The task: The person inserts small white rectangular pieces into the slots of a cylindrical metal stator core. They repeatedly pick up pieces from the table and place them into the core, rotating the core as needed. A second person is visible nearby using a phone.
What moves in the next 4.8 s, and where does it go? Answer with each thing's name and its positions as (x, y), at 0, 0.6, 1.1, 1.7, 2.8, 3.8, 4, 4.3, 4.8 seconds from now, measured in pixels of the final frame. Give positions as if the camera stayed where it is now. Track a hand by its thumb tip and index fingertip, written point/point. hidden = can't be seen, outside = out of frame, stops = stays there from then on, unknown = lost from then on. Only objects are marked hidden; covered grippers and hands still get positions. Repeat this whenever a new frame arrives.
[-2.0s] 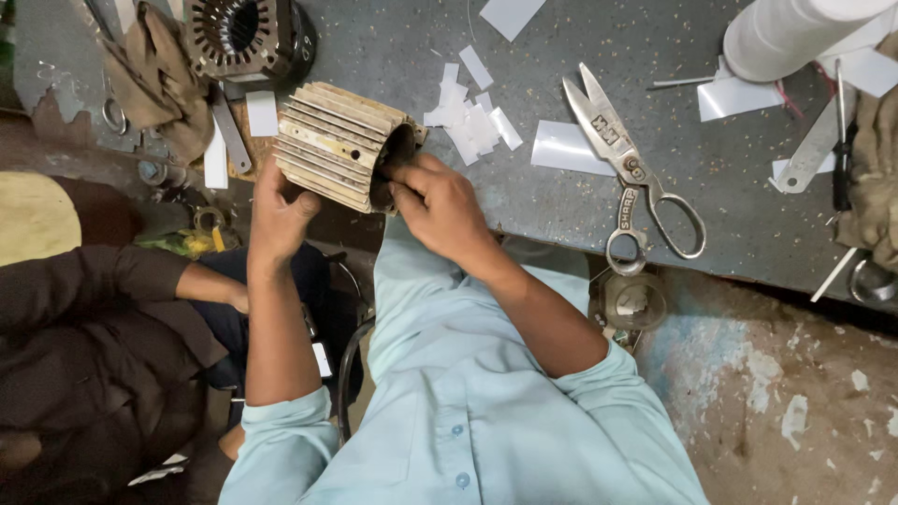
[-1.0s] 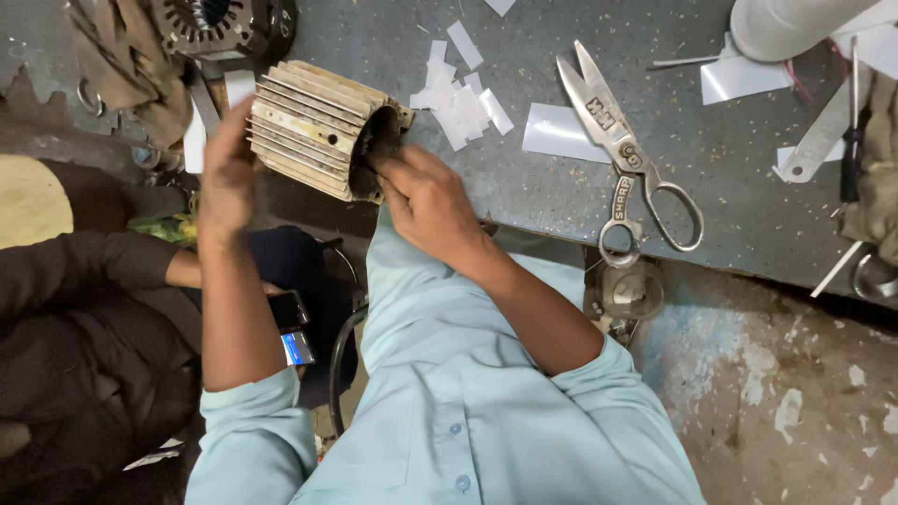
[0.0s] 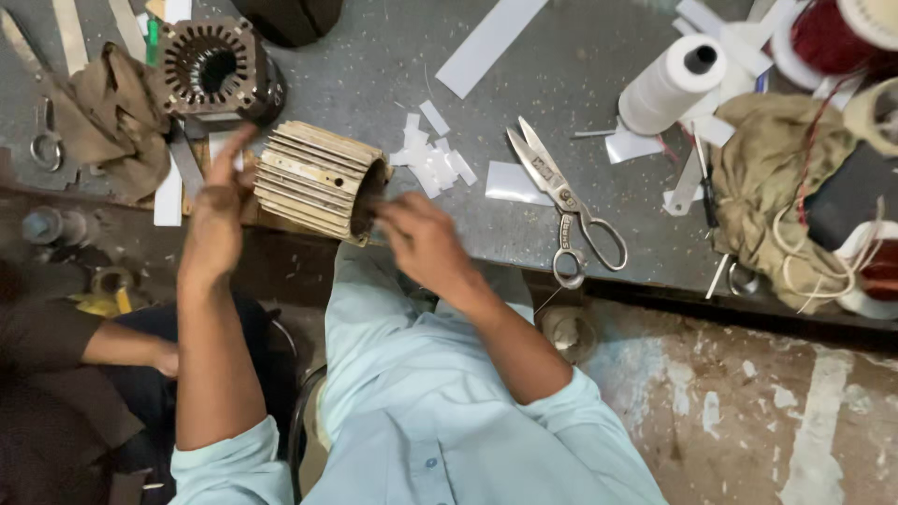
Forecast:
small white insulation piece: hidden hidden (486, 117) (493, 74) (517, 44) (508, 66) (507, 80) (477, 114) (443, 161)
left hand: (202, 194)/(242, 128) (439, 147)/(408, 64) (505, 148)/(498, 110) (493, 85)/(497, 63) (499, 72)/(511, 49) (493, 88)/(495, 79) (502, 74)/(498, 66) (496, 92)/(491, 74) (474, 121)/(475, 104)
right hand: (382, 222)/(372, 203) (503, 162)/(515, 152) (521, 133)/(530, 120) (512, 89)/(512, 48) (544, 38)/(531, 23) (534, 57)/(524, 44) (519, 73)/(512, 75) (450, 138)/(454, 112) (473, 140)/(469, 120)

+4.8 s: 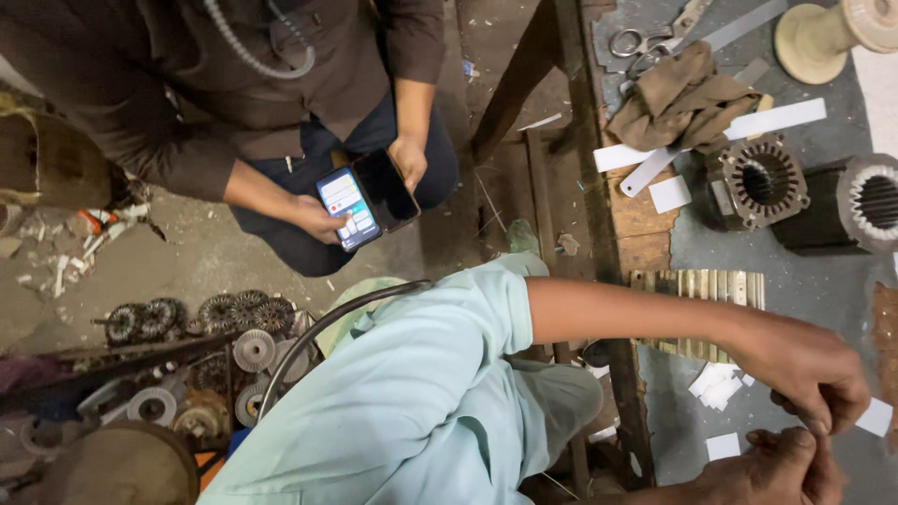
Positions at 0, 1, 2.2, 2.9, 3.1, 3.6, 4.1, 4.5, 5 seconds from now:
small white insulation piece: (753, 393) (648, 326) (694, 316) hidden hidden hidden hidden hidden hidden
small white insulation piece: hidden hidden hidden hidden hidden hidden (752, 369) (768, 382) (768, 375)
left hand: (815, 436)/(823, 429) (763, 373)/(793, 358) (802, 370)/(803, 363) (800, 378)/(806, 371) (799, 380)/(806, 375) (792, 383)/(801, 375) (781, 383)/(792, 375) (763, 372)/(778, 369) (775, 365)/(795, 360)
right hand: (797, 435)/(808, 426) (647, 339)/(653, 334) (676, 317)/(705, 321) (684, 314)/(700, 317) (671, 315)/(690, 311) (715, 362)/(717, 360) (714, 352)/(721, 363) (757, 379)/(772, 382) (760, 388)/(768, 387)

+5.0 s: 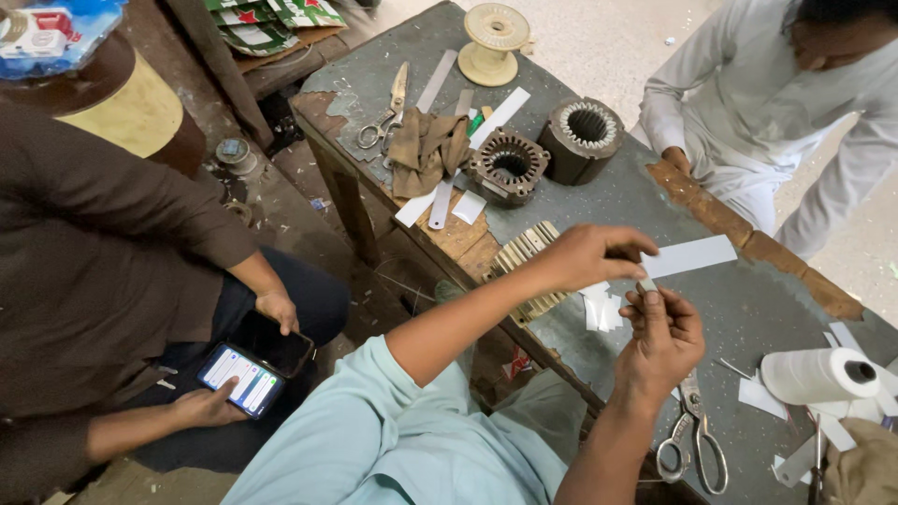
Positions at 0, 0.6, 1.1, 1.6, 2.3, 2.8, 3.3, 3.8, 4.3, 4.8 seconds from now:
small white insulation piece: (647, 283) (633, 283) (626, 292) (624, 292) (627, 293) (628, 293) (633, 308) (620, 304) (574, 302) (555, 301)
left hand: (638, 274)/(648, 259) (621, 276)/(637, 269) (627, 283)/(631, 275) (622, 285)/(625, 280) (622, 281)/(630, 272) (617, 278)/(630, 279) (622, 290)/(629, 285) (618, 297)/(618, 289) (643, 302)/(655, 270) (648, 305)/(648, 278)
right hand: (654, 296)/(660, 290) (643, 304)/(644, 289) (630, 305)/(636, 293) (623, 298)/(637, 290) (631, 305)/(640, 289) (632, 309)/(633, 294) (617, 307)/(636, 293) (615, 312)/(635, 302) (573, 315)/(585, 303) (548, 314)/(556, 302)

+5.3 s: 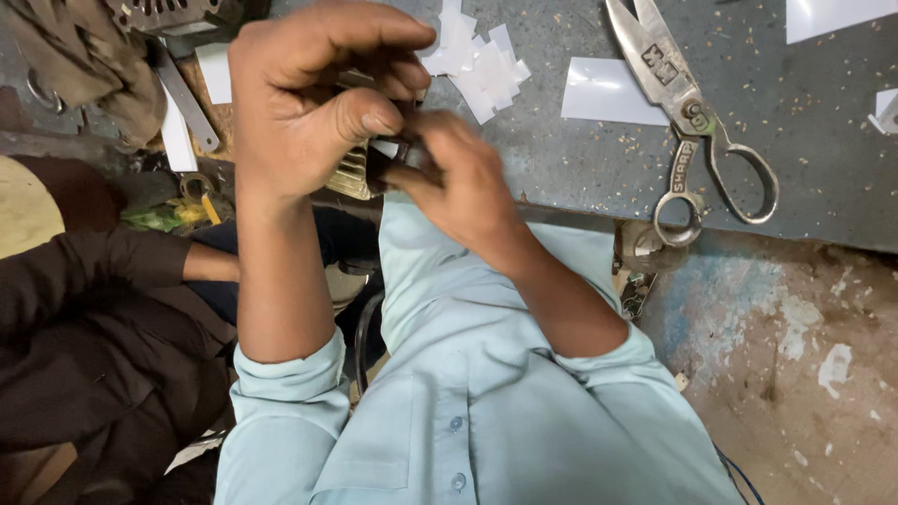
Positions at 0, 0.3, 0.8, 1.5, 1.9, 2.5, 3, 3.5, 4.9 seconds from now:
small white insulation piece: hidden hidden hidden hidden (506, 66) (442, 51) (437, 68) (430, 90) (413, 120)
left hand: (392, 121)/(409, 27) (395, 121)/(412, 32) (405, 126)/(417, 39) (439, 142)/(432, 70) (428, 142)/(420, 78) (390, 79)/(397, 50) (399, 91)/(402, 55) (403, 100)/(411, 67) (393, 123)/(398, 99)
right hand: (389, 169)/(396, 125) (390, 157)/(391, 136) (390, 162)/(389, 146) (504, 100)/(526, 81) (511, 81)/(527, 50) (472, 61)/(464, 22) (453, 85)/(448, 29) (450, 94)/(444, 63) (413, 141)/(414, 98)

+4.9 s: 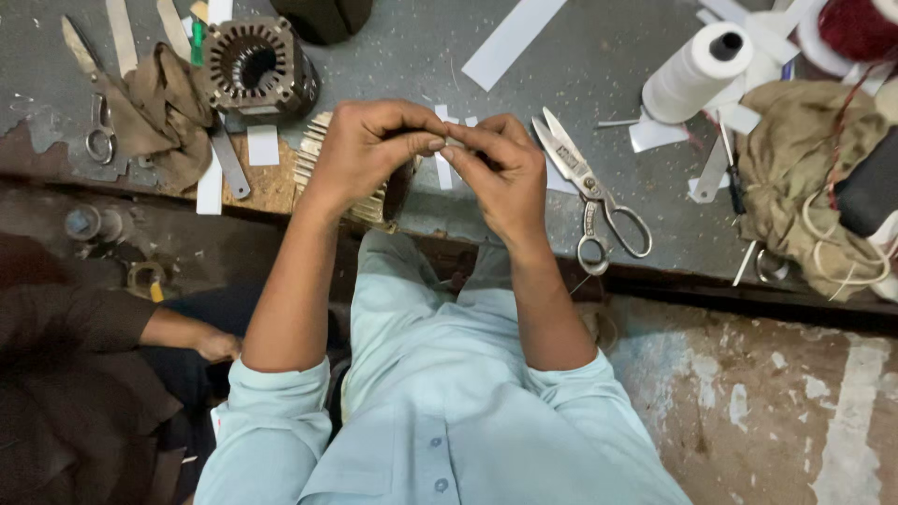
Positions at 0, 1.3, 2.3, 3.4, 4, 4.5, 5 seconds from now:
right hand: (447, 153)/(453, 124) (409, 185)/(408, 176) (408, 178)/(408, 165) (410, 181)/(411, 164) (406, 175)/(406, 166) (407, 184)/(403, 170) (475, 178)/(498, 168)

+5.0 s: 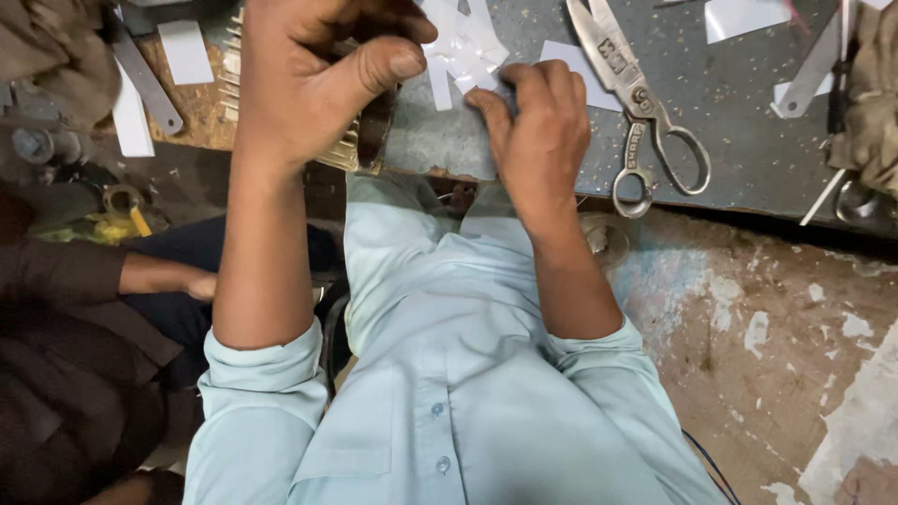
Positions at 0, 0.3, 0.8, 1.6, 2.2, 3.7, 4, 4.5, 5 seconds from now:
cream finned cylindrical stator housing: (302, 93) (302, 93) (302, 93) (302, 93) (302, 93) (302, 93) (302, 93) (302, 93) (320, 39)
small white insulation piece: hidden (481, 87) (451, 35) (456, 33) (443, 30) (460, 58) (442, 49) (454, 70) (455, 118)
left hand: (415, 59)/(409, 27) (461, 98)/(453, 17) (435, 39)/(437, 4) (427, 27)/(426, 5) (428, 29)/(424, 10) (435, 56)/(438, 33) (425, 47)/(425, 24) (412, 82)/(405, 21) outside
right hand: (476, 93)/(507, 78) (482, 94)/(498, 85) (481, 58)/(479, 26) (495, 39)/(491, 15) (459, 47)/(457, 23) (483, 66)/(474, 34) (446, 66)/(452, 24) (462, 85)/(462, 56) (460, 129)/(461, 105)

